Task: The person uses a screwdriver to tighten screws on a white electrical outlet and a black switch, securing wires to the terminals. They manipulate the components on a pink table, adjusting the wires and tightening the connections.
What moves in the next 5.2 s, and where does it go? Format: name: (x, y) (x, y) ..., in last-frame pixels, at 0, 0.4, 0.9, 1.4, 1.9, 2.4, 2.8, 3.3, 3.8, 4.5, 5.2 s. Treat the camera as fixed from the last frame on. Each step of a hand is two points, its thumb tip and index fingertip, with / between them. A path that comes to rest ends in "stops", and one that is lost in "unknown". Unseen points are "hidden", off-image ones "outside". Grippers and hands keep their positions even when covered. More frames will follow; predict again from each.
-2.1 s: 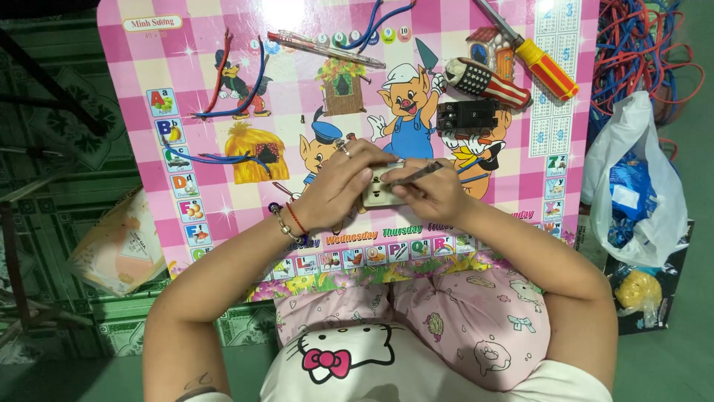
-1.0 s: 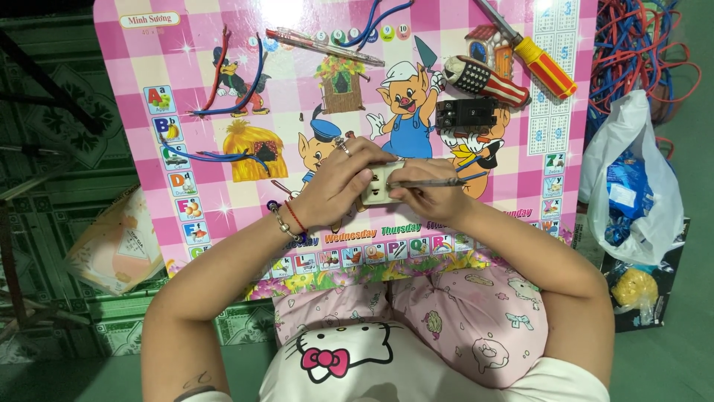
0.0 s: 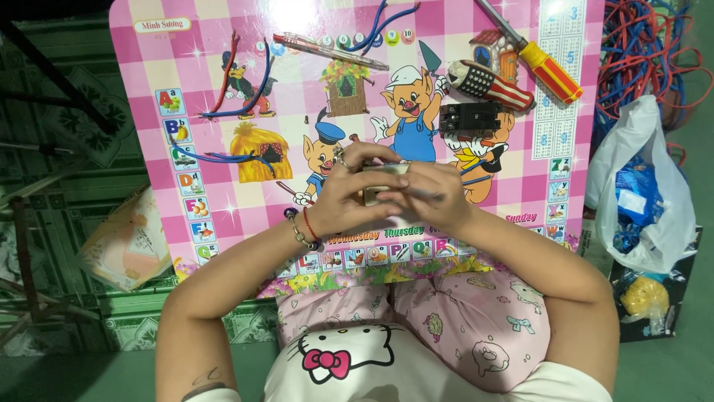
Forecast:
thin metal screwdriver: (422, 193) (414, 195) (410, 195) (444, 201) (414, 181) (422, 186) (432, 188) (425, 190) (417, 199) (518, 61) (370, 75)
left hand: (401, 211)/(405, 182) (397, 196)/(415, 180) (371, 167)/(404, 146) (370, 165)/(403, 154) (372, 166)/(404, 154) (371, 167)/(405, 158) (372, 166)/(405, 157) (372, 167)/(405, 157) (373, 169)/(405, 157) (400, 215)/(408, 162) (395, 202)/(395, 169)
right hand: (382, 191)/(395, 189) (396, 192)/(405, 196) (387, 195)/(388, 189) (395, 198)/(394, 192) (401, 189)/(396, 188) (408, 190)/(402, 191) (396, 194)/(398, 194) (399, 193)/(399, 194) (389, 193)/(401, 195) (447, 106)/(439, 116) (389, 89)/(392, 83)

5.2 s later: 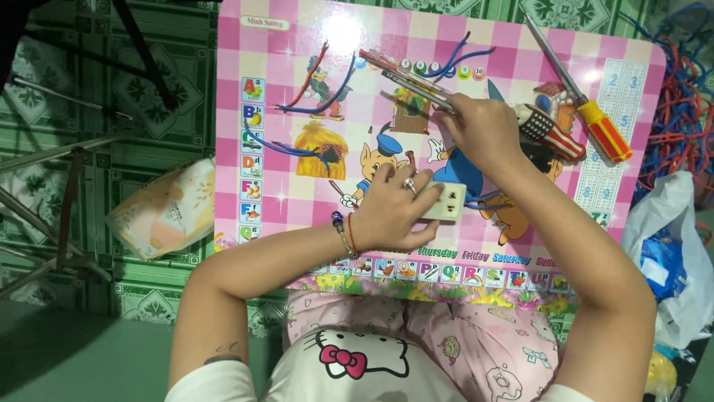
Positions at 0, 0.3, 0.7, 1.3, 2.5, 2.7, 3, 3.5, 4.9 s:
thin metal screwdriver: (430, 97) (463, 158) (416, 178) (422, 163) (479, 192) (474, 198) (461, 211) (467, 212) (458, 213)
left hand: (436, 220)/(441, 189) (443, 220)/(429, 184) (440, 218)/(426, 190) (444, 217)/(431, 185) (440, 217)/(432, 183) (439, 217)/(431, 184) (444, 222)/(437, 182) (438, 205)/(445, 193) (438, 216)/(445, 188)
right hand: (445, 113)/(449, 108) (460, 178)/(465, 177) (438, 202)/(441, 200) (434, 199)/(438, 193) (444, 198)/(444, 199) (441, 199)/(441, 201) (433, 202)/(445, 204) (450, 206)/(448, 204) (450, 209)/(442, 212)

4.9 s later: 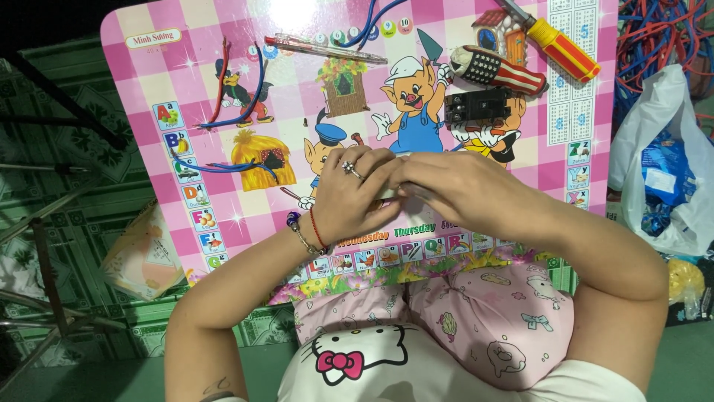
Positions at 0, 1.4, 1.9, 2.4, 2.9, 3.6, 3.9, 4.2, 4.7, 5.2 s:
white electrical outlet: (390, 184) (390, 186) (392, 180) (393, 180) (393, 178) (382, 180) (345, 180) (309, 180) stops
thin metal screwdriver: (415, 190) (432, 182) (449, 186) (433, 195) (436, 204) (584, 109) (483, 83) (476, 94) (445, 141) (444, 145)
black switch: (476, 107) (476, 107) (476, 107) (476, 107) (476, 107) (476, 107) (472, 112) (471, 115) (447, 162) (445, 165)
left hand: (405, 193)/(404, 162) (403, 195)/(404, 159) (409, 197)/(407, 159) (411, 196)/(405, 159) (407, 196)/(408, 158) (394, 193)/(398, 160) (382, 193)/(387, 156) (387, 195)/(386, 165) (386, 178)/(380, 177) (385, 179)/(382, 177)
right hand: (406, 188)/(398, 193) (390, 179)/(402, 172) (408, 180)/(432, 184) (409, 188)/(418, 190) (395, 183)/(421, 194) (549, 81)/(535, 103) (474, 122)/(496, 81) (480, 129)/(482, 97) (455, 176)/(453, 145) (456, 179)/(451, 150)

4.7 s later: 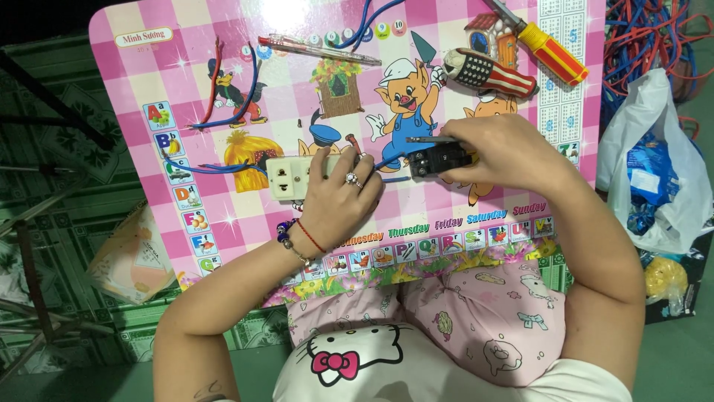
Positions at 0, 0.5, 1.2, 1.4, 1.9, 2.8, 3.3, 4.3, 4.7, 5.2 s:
thin metal screwdriver: (437, 140) (436, 143) (435, 147) (434, 150) (429, 159) (423, 153) (415, 145) (422, 141) (425, 141) (430, 142)
black switch: (440, 160) (438, 163) (436, 164) (434, 163) (430, 168) (425, 169) (421, 167) (423, 165) (424, 168) (416, 170)
left hand: (379, 176)/(373, 175) (378, 178)/(375, 175) (378, 179)/(376, 176) (377, 179)/(375, 176) (376, 180)/(375, 174) (387, 182)/(378, 170) (397, 185)/(387, 152) (397, 171)/(383, 170) (402, 190)/(399, 158) (403, 182)/(393, 162)
right hand: (447, 174)/(445, 143) (448, 177)/(444, 148) (446, 174)/(445, 151) (444, 174)/(441, 151) (438, 175)/(435, 157) (430, 180)/(429, 157) (426, 178)/(424, 153) (432, 179)/(436, 154) (433, 180)/(434, 154) (429, 171)/(430, 156)

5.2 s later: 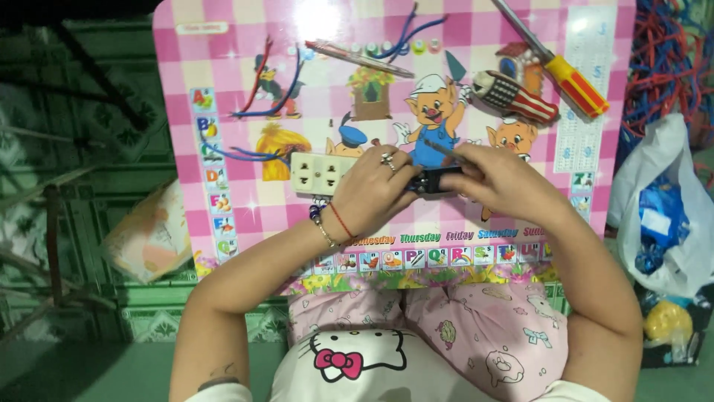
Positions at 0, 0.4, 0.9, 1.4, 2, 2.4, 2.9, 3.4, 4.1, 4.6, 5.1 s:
thin metal screwdriver: (452, 156) (536, 170) (462, 173) (449, 178) (451, 166) (453, 178) (446, 184) (440, 193) (465, 183) (462, 197) (464, 213)
black switch: (436, 181) (438, 182) (433, 185) (421, 186) stops
right hand: (449, 183)/(451, 170) (493, 168)/(488, 171) (443, 174)/(442, 174) (423, 171)/(448, 178) (423, 168)/(438, 163) (422, 170)/(440, 174) (430, 178)/(428, 177) (420, 180)/(421, 182) (442, 184)/(436, 186) (439, 193)/(438, 194) (439, 201)/(437, 201)

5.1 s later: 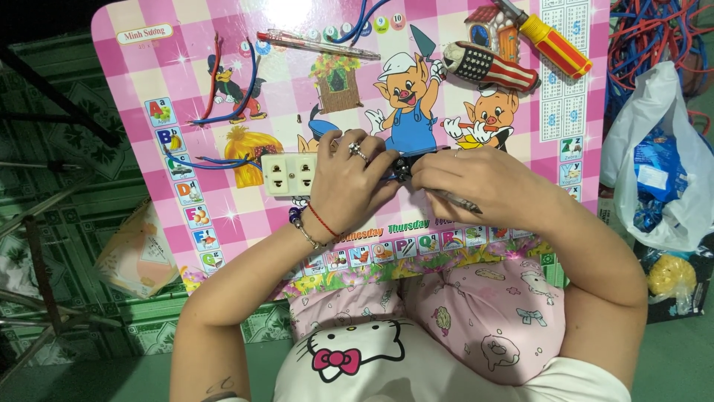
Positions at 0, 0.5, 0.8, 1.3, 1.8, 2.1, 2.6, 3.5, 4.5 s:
thin metal screwdriver: (451, 198) (440, 193) (454, 192) (449, 184) (443, 177) (448, 190) (432, 179) (442, 182) (442, 192)
right hand: (423, 188)/(421, 187) (406, 178)/(433, 186) (420, 186)/(420, 187) (409, 183)/(426, 177) (409, 183)/(420, 175) (417, 189)/(421, 184) (407, 186)/(408, 176) (415, 178)/(419, 179) (407, 187)/(413, 184)

